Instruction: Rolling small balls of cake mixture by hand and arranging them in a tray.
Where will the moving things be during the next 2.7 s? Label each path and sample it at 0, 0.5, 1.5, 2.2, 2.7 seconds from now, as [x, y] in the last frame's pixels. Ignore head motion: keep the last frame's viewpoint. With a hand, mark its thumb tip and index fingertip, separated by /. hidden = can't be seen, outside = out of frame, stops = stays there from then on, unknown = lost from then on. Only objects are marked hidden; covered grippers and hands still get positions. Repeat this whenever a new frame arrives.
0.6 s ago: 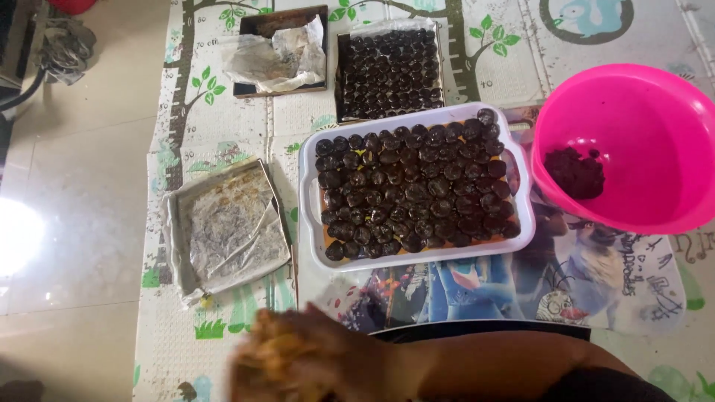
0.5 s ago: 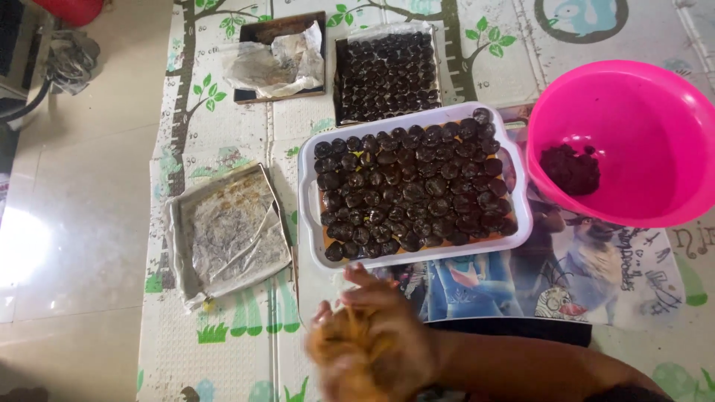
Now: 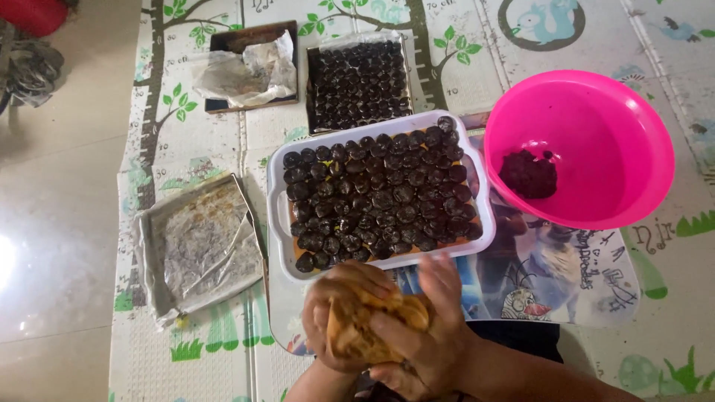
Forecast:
crumpled orange-brown cloth: [374, 325] [404, 346] [223, 341] stops
left hand: [347, 307]/[358, 301] [390, 307]/[409, 331] [221, 321]/[199, 320] [340, 155]/[330, 134] [297, 256]/[324, 210]
right hand: [384, 371]/[384, 330] [454, 317]/[438, 296] [410, 255]/[407, 240] [392, 155]/[401, 153] [462, 205]/[472, 158]

